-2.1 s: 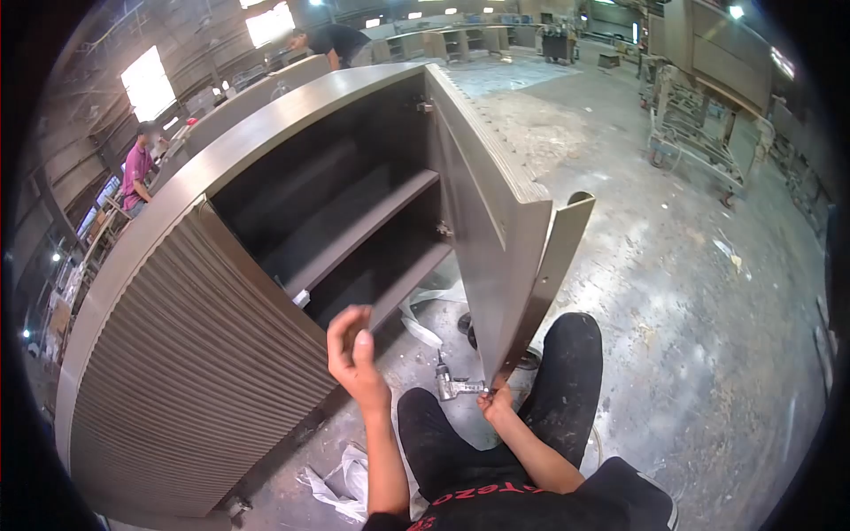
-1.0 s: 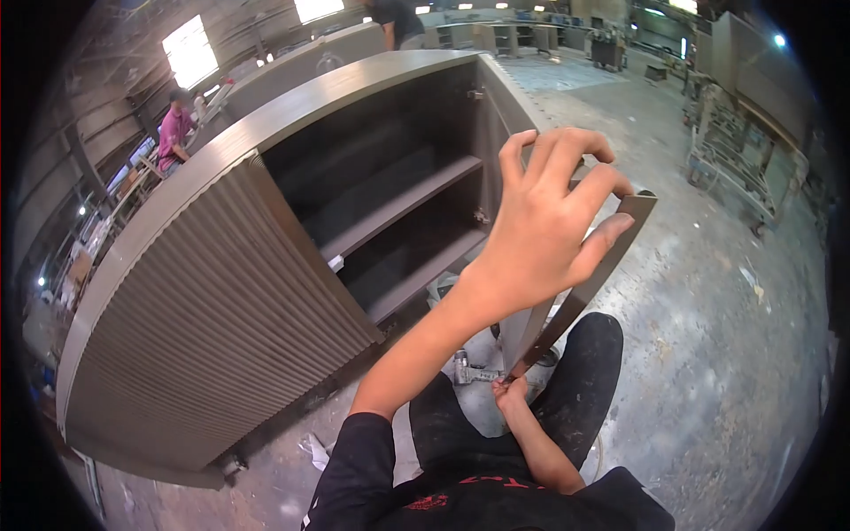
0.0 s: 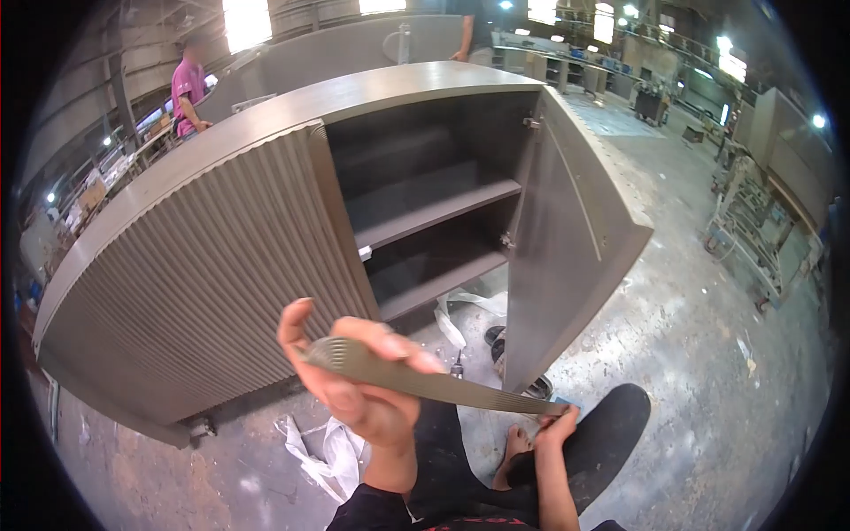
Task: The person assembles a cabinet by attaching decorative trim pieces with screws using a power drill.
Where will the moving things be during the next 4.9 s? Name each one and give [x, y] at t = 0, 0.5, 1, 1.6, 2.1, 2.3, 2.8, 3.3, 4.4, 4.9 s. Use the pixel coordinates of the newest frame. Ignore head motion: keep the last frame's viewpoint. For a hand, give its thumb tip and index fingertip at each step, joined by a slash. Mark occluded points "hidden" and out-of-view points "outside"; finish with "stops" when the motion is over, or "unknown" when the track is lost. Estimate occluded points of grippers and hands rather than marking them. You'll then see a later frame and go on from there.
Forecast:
long brass-colored metal trim strip: [445, 388] [488, 394] [504, 417] [510, 466] [532, 473] [540, 475] [575, 452] [614, 451] [575, 415] [577, 412]
silver pneumatic drill: [457, 369] [457, 369] [457, 369] [457, 369] [457, 369] [457, 369] [457, 369] [455, 390] [493, 468] [494, 469]
left hand: [312, 370]/[308, 299] [280, 368]/[277, 301] [442, 408]/[443, 378] [443, 434]/[448, 432] [469, 430]/[477, 429] [475, 432]/[482, 432] [539, 426]/[541, 427] [450, 374]/[438, 364] [487, 460]/[464, 460] [488, 458]/[469, 452]
right hand: [571, 405]/[561, 403] [699, 375]/[694, 364] [625, 420]/[622, 415] [600, 478]/[603, 476] [593, 513]/[612, 495] [577, 503]/[587, 486] [586, 504]/[598, 492] [608, 495]/[619, 491] [581, 429]/[590, 418] [560, 450]/[568, 428]

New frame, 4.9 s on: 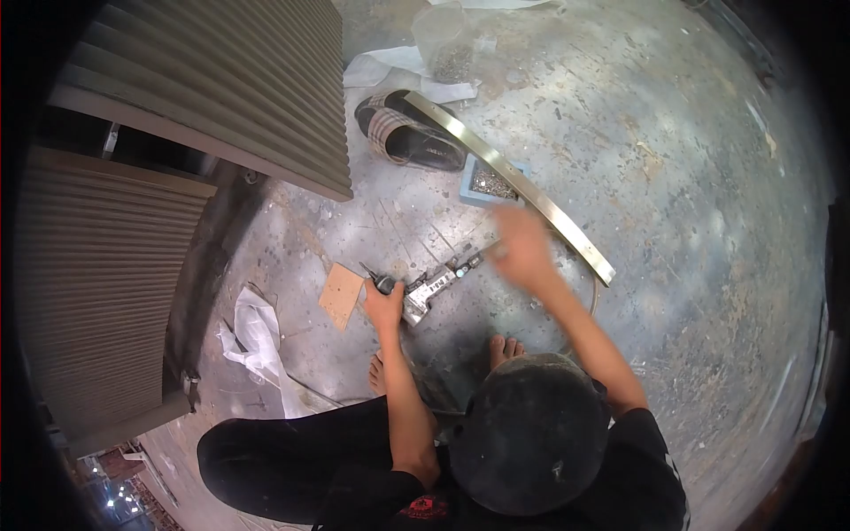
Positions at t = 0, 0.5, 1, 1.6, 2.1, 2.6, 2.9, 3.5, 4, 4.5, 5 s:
silver pneumatic drill: [413, 299] [396, 323] [464, 291] [530, 312] [548, 317] [498, 319] [486, 317] [503, 309] [507, 311] [462, 299] [459, 300]
small metal screw: hidden hidden hidden hidden hidden [507, 225] [490, 228] [509, 229] [515, 223] hidden hidden
left hand: [400, 283]/[376, 281] [396, 296]/[383, 304] [438, 202]/[434, 210] [498, 191]/[493, 184] [496, 179]/[495, 173] [509, 215]/[500, 228] [505, 214]/[494, 230] [521, 209]/[515, 229] [528, 199]/[523, 219] [458, 229]/[458, 236] [465, 234]/[459, 239]
right hand: [491, 251]/[492, 210] [424, 333]/[410, 293] [467, 333]/[471, 299] [522, 345]/[527, 315] [534, 356]/[538, 325] [517, 349]/[517, 309] [512, 341]/[508, 304] [525, 333]/[522, 297] [530, 329]/[527, 295] [485, 316]/[476, 288] [483, 324]/[474, 289]

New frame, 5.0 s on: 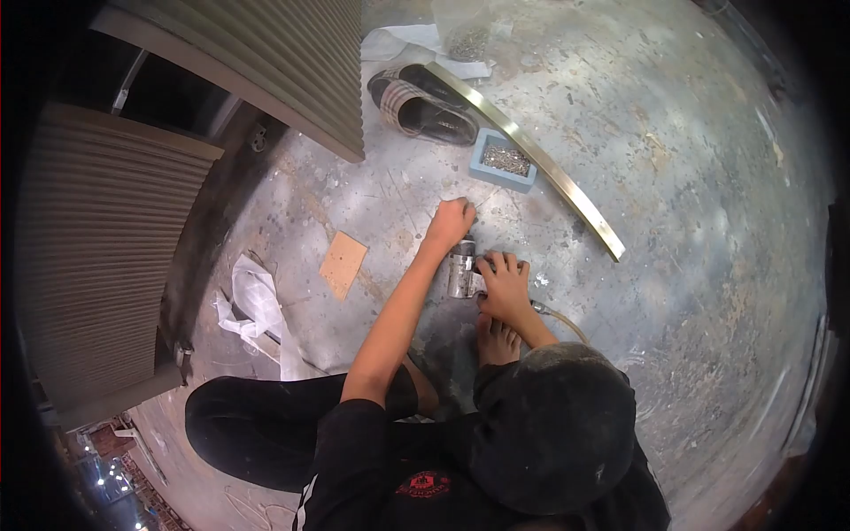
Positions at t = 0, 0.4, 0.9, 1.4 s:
long brass-colored metal trim strip: [538, 155] [534, 152] [543, 167] [629, 126]
left hand: [473, 206]/[466, 212] [391, 223]/[392, 227] unknown
right hand: [487, 298]/[480, 262] [564, 203]/[580, 159] [570, 219]/[581, 192] [543, 286]/[579, 255]

